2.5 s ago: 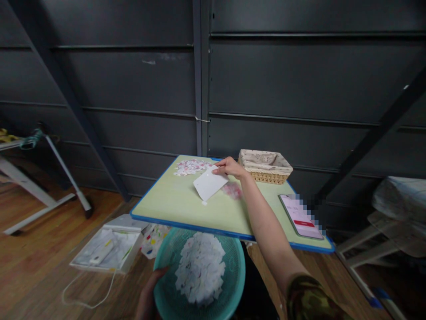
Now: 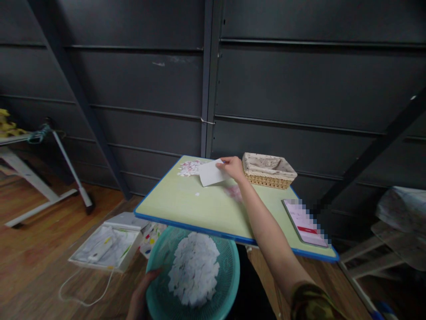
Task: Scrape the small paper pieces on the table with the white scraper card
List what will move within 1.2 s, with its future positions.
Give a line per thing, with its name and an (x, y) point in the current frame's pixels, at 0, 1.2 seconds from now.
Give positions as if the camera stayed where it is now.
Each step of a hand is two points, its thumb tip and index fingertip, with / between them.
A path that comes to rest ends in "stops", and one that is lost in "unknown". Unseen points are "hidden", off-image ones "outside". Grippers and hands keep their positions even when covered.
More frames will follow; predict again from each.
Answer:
white scraper card: (212, 173) (195, 195)
left hand: (166, 271)/(164, 271) (164, 271)/(166, 263)
right hand: (217, 165)/(217, 161) (199, 183)/(200, 183)

